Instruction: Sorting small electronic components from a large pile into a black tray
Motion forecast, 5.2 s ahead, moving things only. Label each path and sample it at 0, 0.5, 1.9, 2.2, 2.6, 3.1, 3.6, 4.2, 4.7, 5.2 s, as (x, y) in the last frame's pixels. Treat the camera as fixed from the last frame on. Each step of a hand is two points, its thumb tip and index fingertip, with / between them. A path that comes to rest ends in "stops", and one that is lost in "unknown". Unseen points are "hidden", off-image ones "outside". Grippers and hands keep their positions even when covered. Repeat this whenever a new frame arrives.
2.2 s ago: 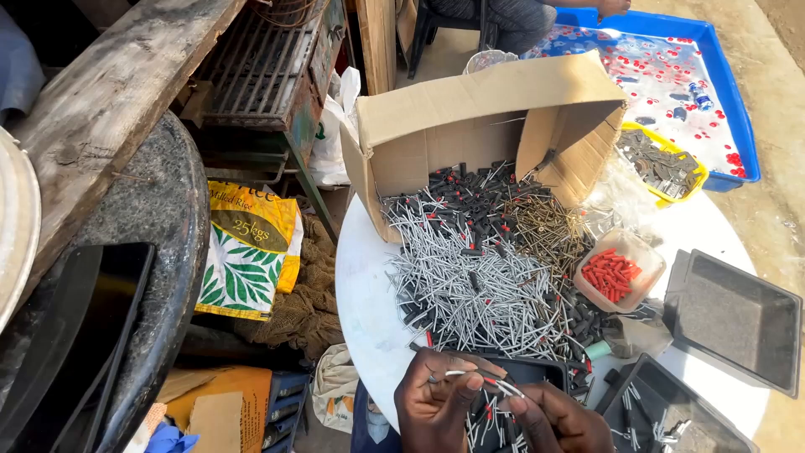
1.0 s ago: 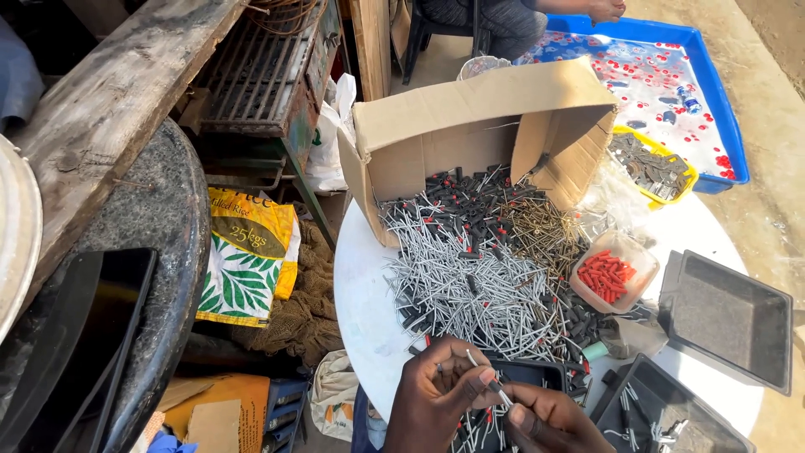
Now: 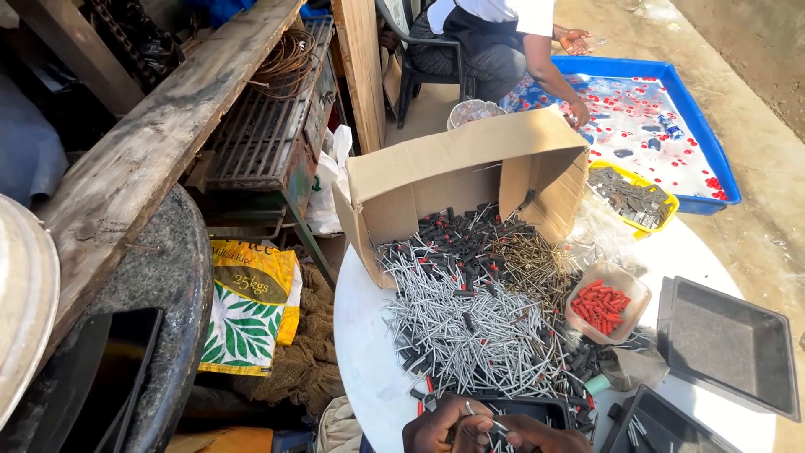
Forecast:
white wire piece with red and black connector: (491, 425) (503, 443) (488, 420) (500, 427) (504, 426) (502, 432) (499, 433) (504, 449) hidden hidden
left hand: (481, 412)/(490, 419) (492, 441)/(508, 439) (476, 412)/(490, 417) (493, 413)/(499, 417) (496, 411)/(503, 418) (497, 417)/(504, 426) (492, 412)/(497, 424) (504, 440)/outside (430, 377)/(398, 357) (446, 361)/(438, 349)

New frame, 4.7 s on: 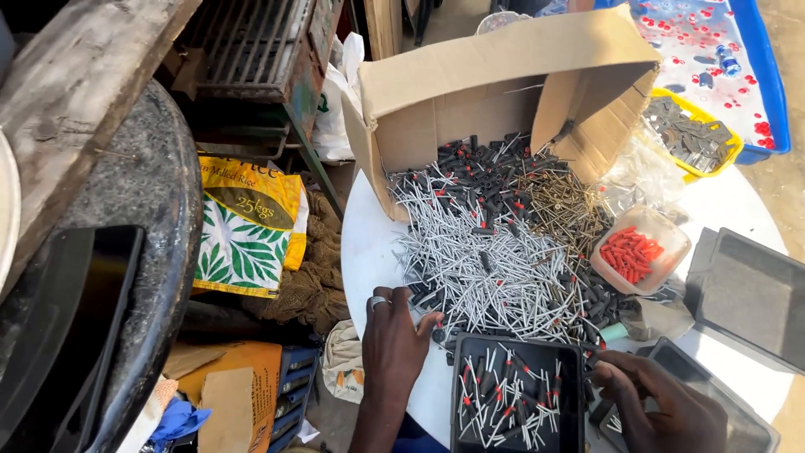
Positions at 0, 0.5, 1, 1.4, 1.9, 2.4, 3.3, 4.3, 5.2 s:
white wire piece with red and black connector: hidden (445, 294) (408, 278) (393, 252) (472, 250) (480, 254) (496, 262) (524, 329) (470, 337)
left hand: (439, 316)/(408, 293) (457, 301)/(450, 289) (420, 276)/(421, 260) (408, 242)/(412, 239) (457, 240)/(468, 244) (419, 185)/(425, 186) (499, 265)/(507, 253) (507, 307)/(508, 295) (466, 332)/(471, 330)
right hand: (606, 366)/(596, 360) (489, 293)/(500, 262) (481, 289)/(477, 275) (502, 293)/(502, 288) (482, 268)/(485, 241) (517, 263)/(515, 254) (547, 286)/(537, 279) (546, 355)/(552, 354) (485, 337)/(485, 346)

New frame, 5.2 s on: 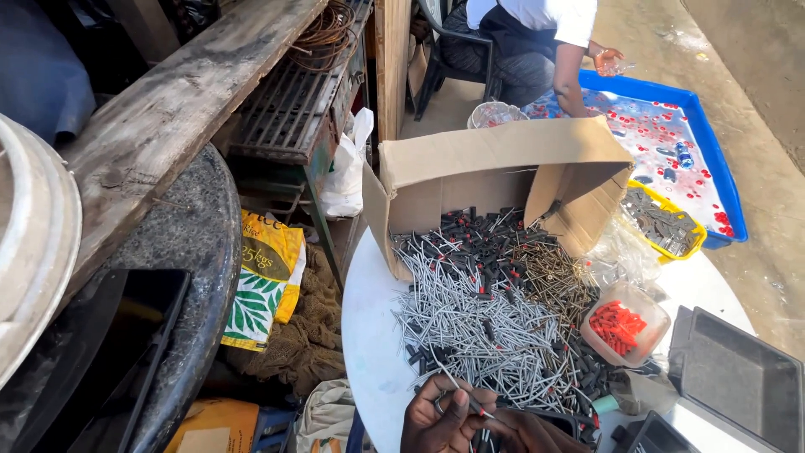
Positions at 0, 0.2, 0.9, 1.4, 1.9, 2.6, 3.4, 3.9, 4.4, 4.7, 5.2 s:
white wire piece with red and black connector: (468, 399) (455, 397) (461, 393) (429, 400) (378, 396) (399, 333) (502, 391) (517, 407) (523, 410) (525, 416) (518, 418)
left hand: (465, 393)/(468, 391) (448, 388)/(450, 385) (448, 374)/(451, 378) (413, 374)/(421, 384) (369, 368)/(381, 372) (408, 337)/(402, 340) (493, 368)/(502, 374) (505, 379)/(511, 391) (506, 380)/(512, 387) (507, 394)/(516, 405) (515, 411)/(513, 409)
right hand: (484, 398)/(484, 408) (502, 409)/(508, 393) (538, 345)/(542, 346) (537, 360)/(540, 354) (500, 344)/(501, 341) (517, 362)/(514, 359) (549, 416)/(548, 416) (544, 435)/(542, 440) (560, 446)/(558, 452) (557, 446)/(547, 446) (535, 442)/(539, 452)

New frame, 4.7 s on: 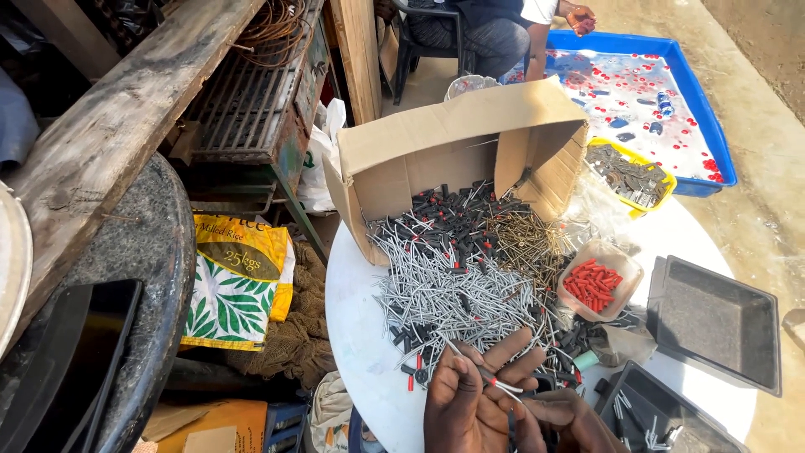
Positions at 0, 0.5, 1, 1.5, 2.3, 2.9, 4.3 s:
white wire piece with red and black connector: (488, 377) (485, 381) (490, 385) (499, 388) (491, 376) (481, 406) hidden
left hand: (468, 359)/(480, 368) (472, 373)/(476, 372) (485, 378)/(483, 375) (490, 385)/(491, 381) (494, 376)/(492, 375) (481, 406)/(467, 418) (449, 354)/(443, 362)
right hand: (519, 402)/(511, 403) (508, 402)/(512, 411) (505, 400)/(509, 411) (528, 392)/(516, 396) (513, 397)/(513, 399) (544, 379)/(539, 381) (520, 297)/(520, 298)

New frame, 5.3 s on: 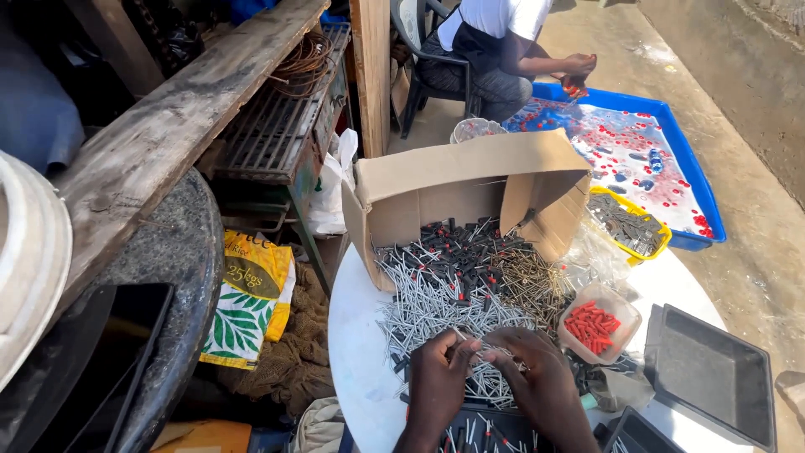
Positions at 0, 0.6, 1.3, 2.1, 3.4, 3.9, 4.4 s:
white wire piece with red and black connector: hidden hidden hidden hidden (475, 416) (463, 414) (461, 401)
left hand: (476, 337)/(474, 357) (399, 375)/(396, 359) (387, 377)/(400, 347) (408, 377)/(403, 372) (477, 420)/(477, 404) (443, 396)/(449, 397) (446, 384)/(450, 387)
right hand: (492, 353)/(487, 335) (553, 386)/(543, 393) (525, 398)/(517, 406) (513, 407)/(509, 409) (491, 443)/(489, 439) (498, 351)/(498, 349) (520, 432)/(513, 426)

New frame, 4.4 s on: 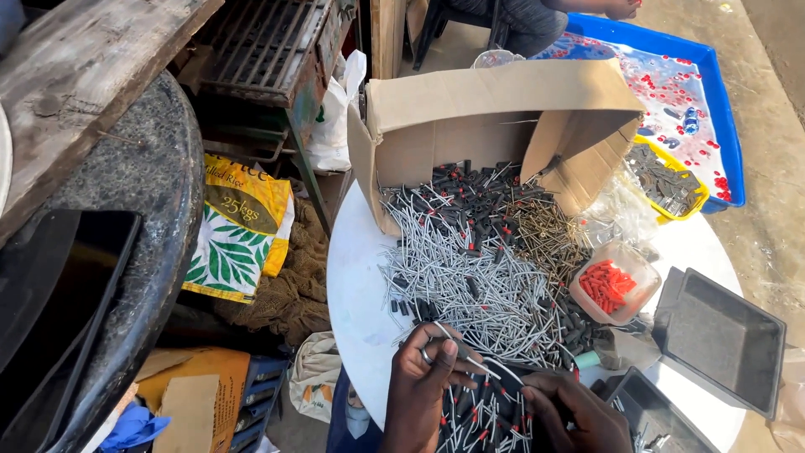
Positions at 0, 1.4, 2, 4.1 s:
white wire piece with red and black connector: (470, 356) (455, 374) (432, 357) (470, 373)
left hand: (455, 338)/(459, 340) (445, 359)/(456, 361) (423, 345)/(432, 354) (468, 356)/(469, 368)
right hand: (528, 390)/(521, 383) (470, 396)/(470, 390) (493, 311)/(501, 322) (490, 399)/(489, 385)

